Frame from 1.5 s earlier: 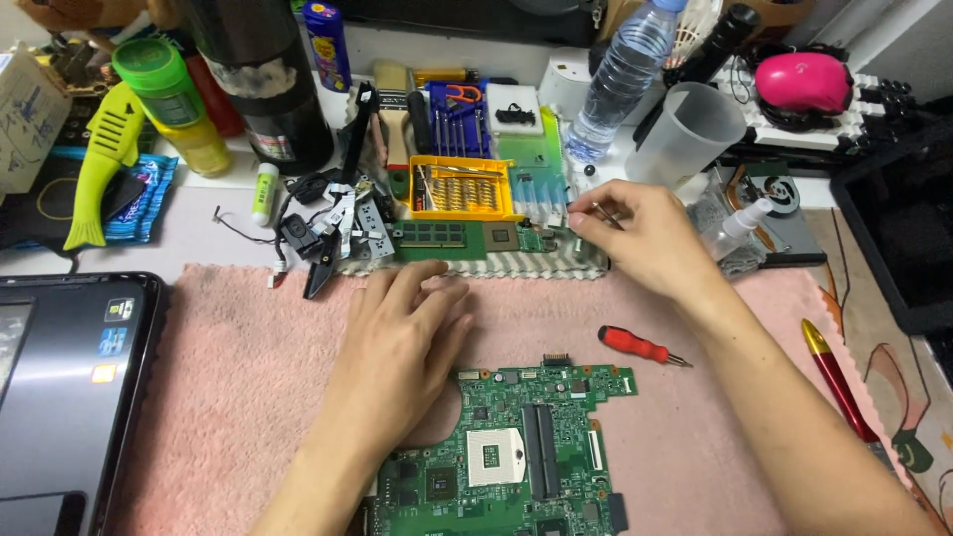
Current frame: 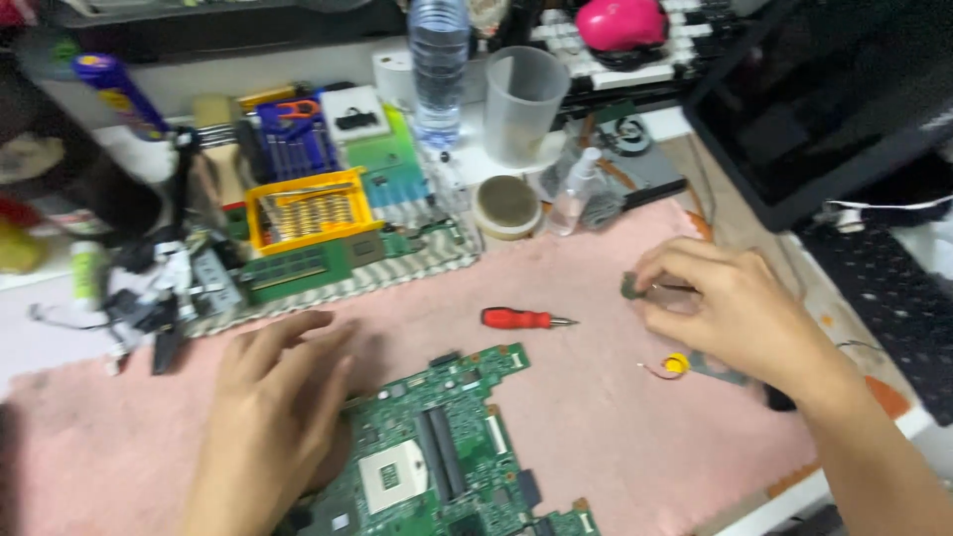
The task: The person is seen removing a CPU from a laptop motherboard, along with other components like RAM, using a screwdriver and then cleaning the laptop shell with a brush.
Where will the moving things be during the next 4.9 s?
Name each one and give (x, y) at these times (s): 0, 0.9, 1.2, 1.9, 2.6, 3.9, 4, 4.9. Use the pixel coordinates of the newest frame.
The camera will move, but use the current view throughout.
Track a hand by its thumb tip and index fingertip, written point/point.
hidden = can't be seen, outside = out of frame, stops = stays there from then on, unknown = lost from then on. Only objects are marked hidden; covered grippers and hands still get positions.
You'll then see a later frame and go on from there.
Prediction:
gray triangular metal bracket: (718, 368) (718, 368) (718, 368) (718, 368) (724, 356) (327, 295) (233, 275) (153, 309)
yellow coin battery with wire: (676, 363) (676, 363) (676, 363) (676, 363) (690, 358) hidden hidden (376, 191)
small dark green circuit card: (631, 284) (429, 234) stops
thin metal tweezers: (673, 287) (432, 240) (438, 241) (682, 294) (753, 331) (354, 240) (380, 252) (617, 358)
left hand: (346, 365)/(352, 324) (335, 369)/(343, 333) (335, 366)/(340, 338) (357, 372)/(368, 339) (671, 369)/(660, 363) (271, 439)/(256, 421) (245, 527)/(241, 497) outside
right hand: (654, 309)/(646, 295) (427, 256)/(420, 213) (428, 254)/(432, 228) (657, 300)/(650, 295) (736, 343)/(731, 322) (333, 259)/(342, 250) (244, 241)/(290, 257) (579, 383)/(560, 379)

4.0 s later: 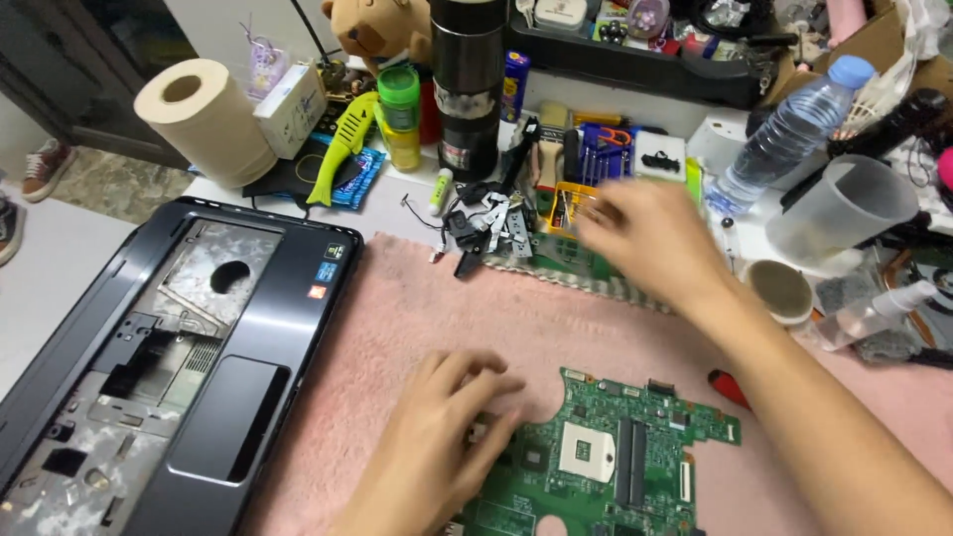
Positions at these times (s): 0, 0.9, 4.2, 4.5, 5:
green laptop motherboard: (599, 456) (599, 456) outside outside outside
gray triangular metal bracket: (573, 238) (500, 225) stops
thin metal tweezers: (677, 276) (874, 496) hidden outside outside
left hand: (522, 413)/(520, 391) (472, 476)/(508, 457) unknown
right hand: (578, 218)/(607, 245) (820, 493)/(789, 477) outside outside outside

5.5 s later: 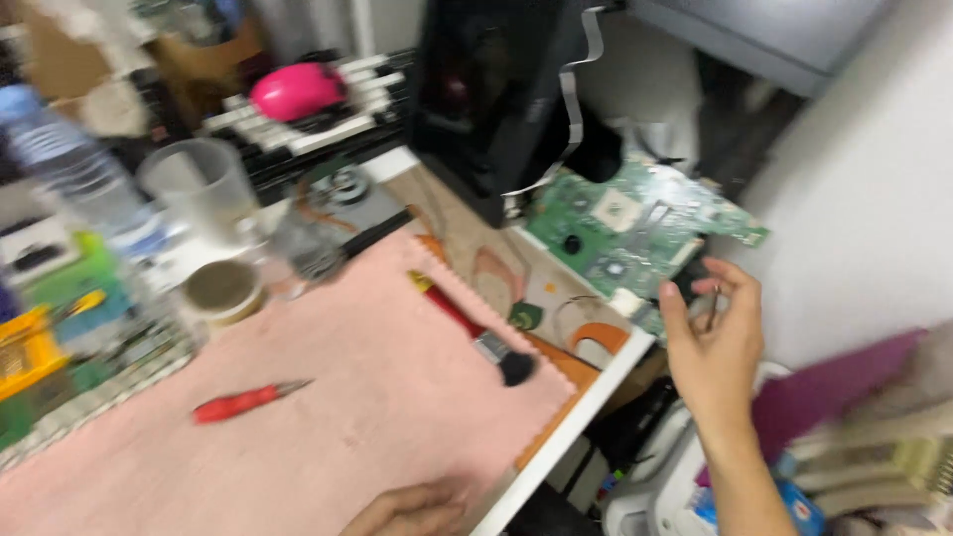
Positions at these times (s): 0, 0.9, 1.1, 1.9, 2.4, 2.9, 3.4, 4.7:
small red screwdriver: (244, 400) (244, 400) (244, 400) outside outside outside outside outside
thin metal tweezers: (713, 308) (333, 395) (285, 355) (185, 325) (123, 306) (130, 333) stops
left hand: outside/(458, 516) outside outside outside outside outside outside outside
right hand: (663, 288)/(700, 265) (267, 450)/(264, 438) (239, 401)/(224, 363) outside (88, 307)/(96, 301) (67, 313)/(69, 275) (102, 312)/(108, 285) outside

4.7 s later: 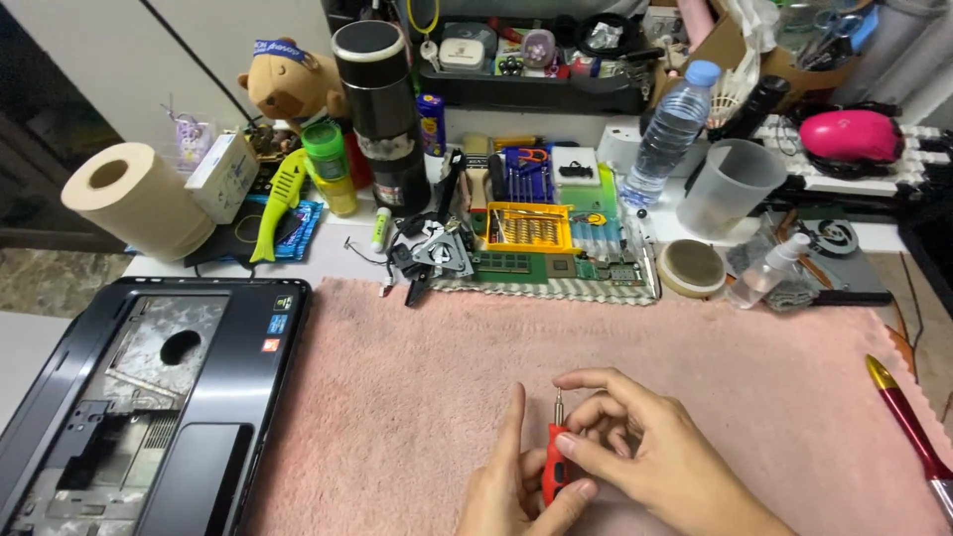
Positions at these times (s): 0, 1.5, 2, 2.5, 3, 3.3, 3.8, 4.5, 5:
small red screwdriver: (555, 454) (663, 273) hidden hidden hidden hidden hidden hidden hidden
black laptop palmrest cover: (156, 409) (156, 409) (156, 409) (141, 475) (151, 470) (133, 473) (116, 482) (247, 364) (415, 281)
left hand: (589, 487)/(516, 385) (588, 476)/(572, 421) (381, 476)/(393, 439) outside outside outside outside outside outside
right hand: (562, 442)/(550, 388) (653, 244)/(649, 219) (550, 260)/(543, 252) (233, 509)/(241, 512) (257, 491)/(251, 486) (219, 494)/(227, 509) (176, 474)/(189, 475) (315, 352)/(305, 357) (503, 294)/(503, 287)

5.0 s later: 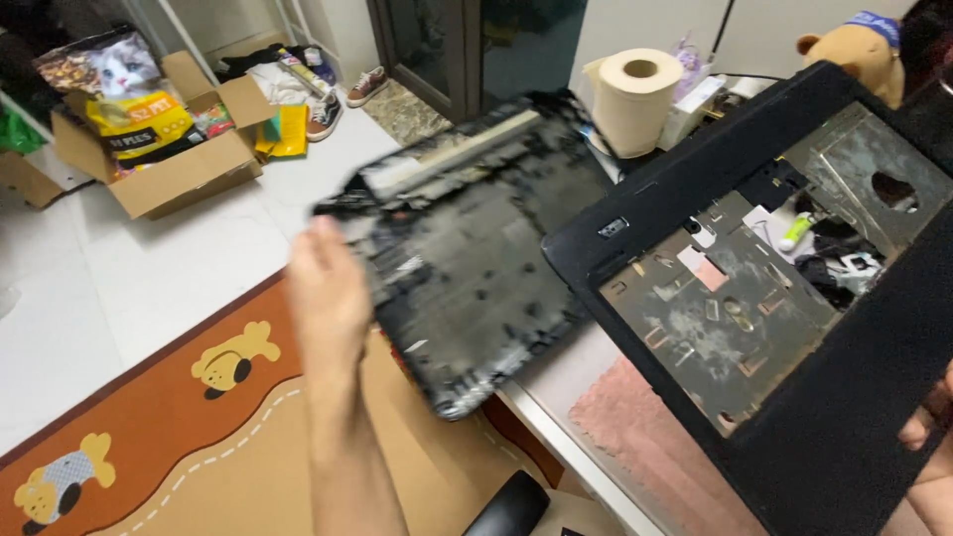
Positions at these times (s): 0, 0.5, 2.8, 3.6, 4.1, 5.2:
black laptop palmrest cover: (782, 298) (796, 213) (575, 295) stops
black laptop bottom shell: (476, 253) (253, 152) outside outside outside outside
left hand: (316, 220)/(332, 237) (42, 299)/(85, 264) (760, 416)/(784, 391) (836, 407)/(841, 358) (901, 484)/(840, 397) (842, 469)/(840, 377)
right hand: (931, 378)/(935, 373) (893, 325)/(879, 339) outside outside outside (903, 411)/(905, 415)

